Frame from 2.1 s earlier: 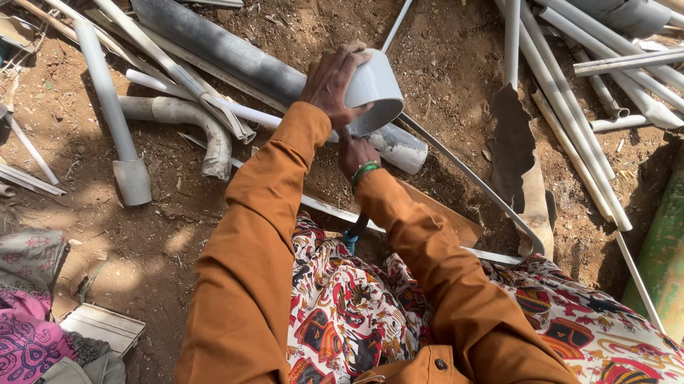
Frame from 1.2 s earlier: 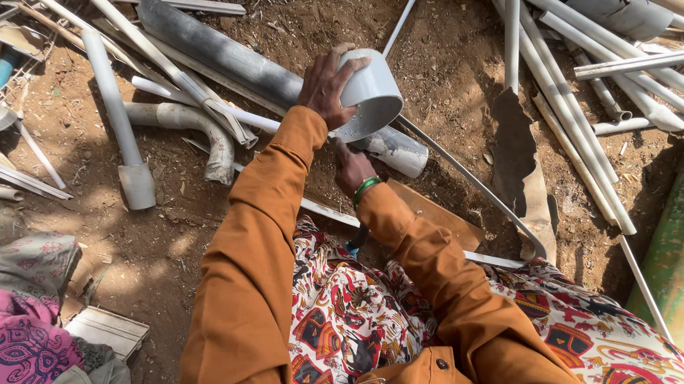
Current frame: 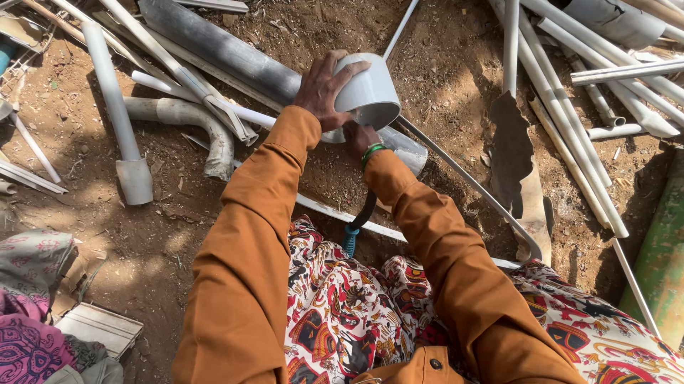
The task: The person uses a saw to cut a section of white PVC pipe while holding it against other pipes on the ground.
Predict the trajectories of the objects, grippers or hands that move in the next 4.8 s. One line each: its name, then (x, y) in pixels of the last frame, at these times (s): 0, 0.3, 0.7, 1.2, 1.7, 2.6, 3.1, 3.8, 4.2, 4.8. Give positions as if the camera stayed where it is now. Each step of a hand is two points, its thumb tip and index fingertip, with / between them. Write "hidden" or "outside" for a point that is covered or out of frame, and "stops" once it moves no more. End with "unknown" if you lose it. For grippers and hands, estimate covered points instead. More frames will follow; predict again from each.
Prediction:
curved sickle with blue handle: (371, 175) (360, 179) (357, 189) (356, 179) (356, 171) (377, 174) (364, 182) (366, 171) (368, 169) (364, 182)
left hand: (357, 113)/(365, 63) (359, 114)/(367, 64) (361, 113)/(368, 65) (356, 115)/(367, 68) (356, 114)/(368, 70) (373, 102)/(371, 57) (371, 103)/(371, 60) (370, 103)/(372, 60) (366, 106)/(372, 63) (364, 108)/(373, 66)
right hand: (343, 127)/(342, 125) (336, 140)/(329, 122) (333, 151)/(329, 133) (330, 141)/(328, 126) (329, 128)/(326, 114) (358, 128)/(356, 115) (346, 144)/(342, 128) (341, 129)/(342, 135) (342, 128)/(342, 124) (342, 144)/(338, 131)

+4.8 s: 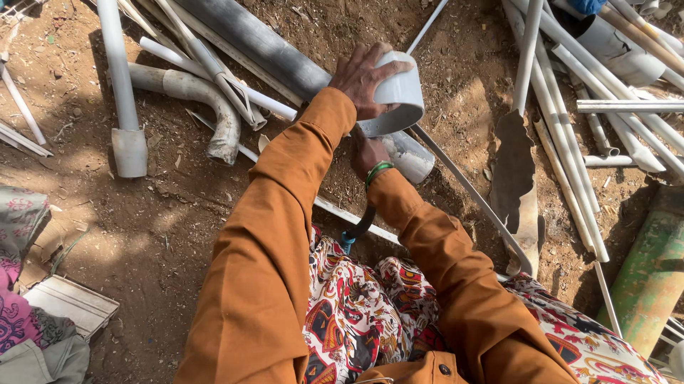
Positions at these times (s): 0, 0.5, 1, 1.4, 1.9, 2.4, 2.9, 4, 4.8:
curved sickle with blue handle: (373, 183) (376, 173) (370, 185) (366, 192) (367, 185) (373, 196) (379, 188) (390, 182) (391, 180)
left hand: (388, 109)/(405, 68) (387, 108)/(409, 67) (379, 112)/(405, 73) (385, 114)/(408, 72) (387, 114)/(404, 68) (380, 102)/(394, 57) (378, 123)/(365, 76) (389, 103)/(400, 68) (389, 108)/(401, 74)
right hand: (356, 143)/(354, 129) (357, 129)/(354, 117) (349, 143)/(345, 130) (349, 155)/(346, 130) (350, 149)/(348, 126) (354, 156)/(354, 134) (370, 147)/(363, 135) (380, 146)/(374, 130) (379, 156)/(376, 134)

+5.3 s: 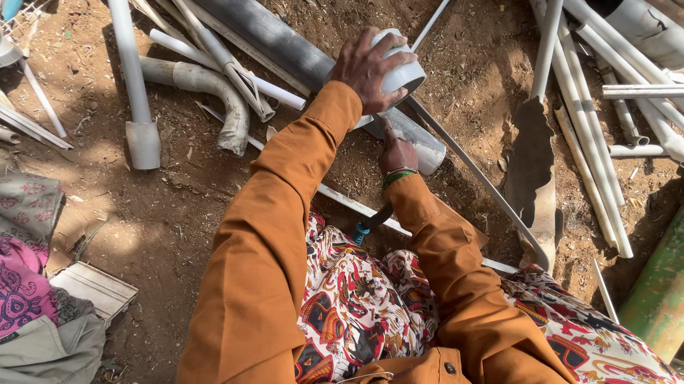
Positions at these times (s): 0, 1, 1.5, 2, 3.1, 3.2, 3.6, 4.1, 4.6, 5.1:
short wide white PVC pipe ring: (391, 69) (389, 70) (389, 69) (387, 71) (380, 77) (380, 77) (381, 77) (380, 76) (391, 99) (356, 144)
curved sickle with blue handle: (399, 172) (378, 175) (397, 169) (425, 173) (430, 156) (410, 164) (417, 166) (422, 168) (619, 212) outside
left hand: (400, 91)/(409, 56) (405, 91)/(411, 56) (405, 87)/(410, 52) (403, 84)/(406, 50) (402, 92)/(400, 56) (401, 93)/(400, 57) (403, 100)/(401, 62) (400, 101)/(396, 57) (390, 130)/(408, 135) (331, 163)/(374, 151)
right hand: (388, 142)/(382, 122) (370, 149)/(366, 120) (400, 162)/(397, 159) (424, 172)/(422, 164) (422, 144)/(429, 127) (412, 149)/(419, 132) (423, 144)/(430, 126) (420, 151)/(424, 134) (552, 165)/(553, 154) outside

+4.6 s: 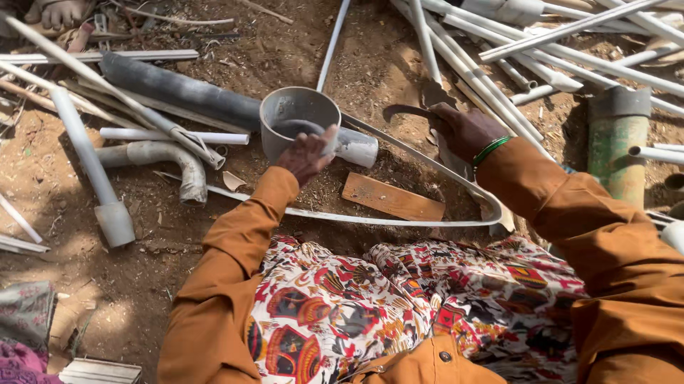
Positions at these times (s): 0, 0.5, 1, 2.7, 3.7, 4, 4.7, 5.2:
short wide white PVC pipe ring: (300, 126) (284, 171) (264, 153) (231, 175) (244, 158) (243, 161) (239, 154) (240, 152)
curved sickle with blue handle: (454, 128) outside outside (575, 366) hidden hidden hidden hidden
long-handled perforated metal skimmer: hidden hidden (535, 295) hidden (295, 212) (285, 210) (291, 227) (289, 218)
left hand: (311, 150)/(328, 149) (270, 194)/(302, 171) (256, 174)/(274, 137) (242, 176)/(210, 139) (256, 163)/(249, 139) (255, 164)/(249, 140) (254, 163)/(248, 139) (257, 157)/(247, 137)
right hand: (433, 124)/(433, 116) (674, 203)/(679, 194) outside unknown

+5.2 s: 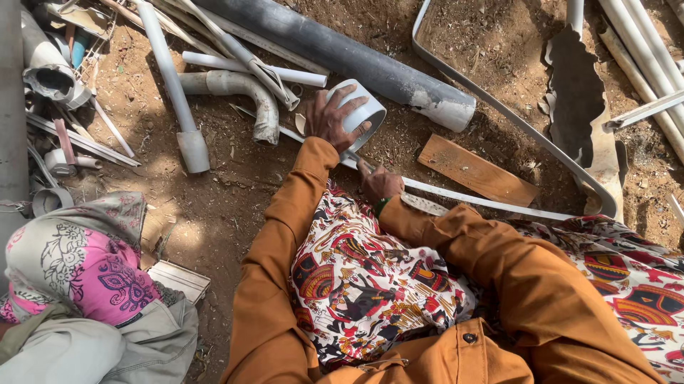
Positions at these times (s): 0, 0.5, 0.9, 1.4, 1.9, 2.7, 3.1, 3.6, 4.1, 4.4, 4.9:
short wide white PVC pipe ring: (354, 116) (352, 117) (353, 115) (351, 117) (372, 125) (376, 138) (378, 135) (378, 135) (379, 128) stops
long-handled perforated metal skimmer: (383, 186) (373, 175) (374, 169) (380, 168) (405, 189) (455, 155) (417, 193) (430, 193) (420, 192) (416, 191) (412, 190)
left hand: (370, 125)/(364, 101) (367, 124)/(363, 99) (367, 124)/(364, 98) (363, 124)/(359, 98) (383, 116)/(375, 95) (381, 130)/(370, 110) (394, 133)/(387, 111) stops
right hand: (374, 177)/(363, 158) (366, 166)/(358, 148) (369, 162)/(359, 143) (376, 164)/(368, 144) (405, 175)/(390, 157) (448, 154)/(426, 135) (415, 181)/(394, 169) (419, 192)/(401, 169) (406, 195)/(396, 171) (403, 190)/(390, 166) (400, 186)/(388, 161)

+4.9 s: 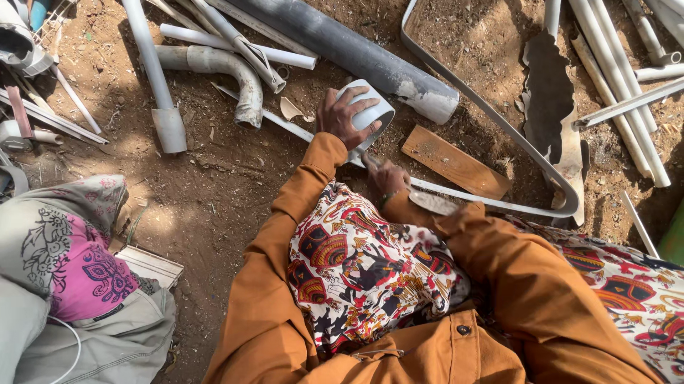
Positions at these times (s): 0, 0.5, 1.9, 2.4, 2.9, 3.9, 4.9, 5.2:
short wide white PVC pipe ring: (362, 116) (363, 116) (384, 99) (410, 84) (420, 58) (427, 46) (420, 47) (416, 46)
long-handled perforated metal skimmer: (389, 180) (375, 169) (581, 190) (522, 151) (447, 128) (434, 137) (464, 139) (465, 132)
left hand: (376, 125)/(374, 101) (376, 125)/(375, 100) (368, 107)/(334, 85) (425, 89)/(403, 28) (440, 66)/(434, 18) (458, 65)/(453, 23) (452, 65)/(445, 28) (451, 65)/(444, 25)
right hand: (378, 177)/(367, 151) (371, 168)/(357, 144) (568, 186)/(566, 152) (516, 143)/(487, 119) (444, 120)/(424, 95) (433, 126)/(422, 100) (458, 150)/(446, 110) (454, 138)/(446, 109)

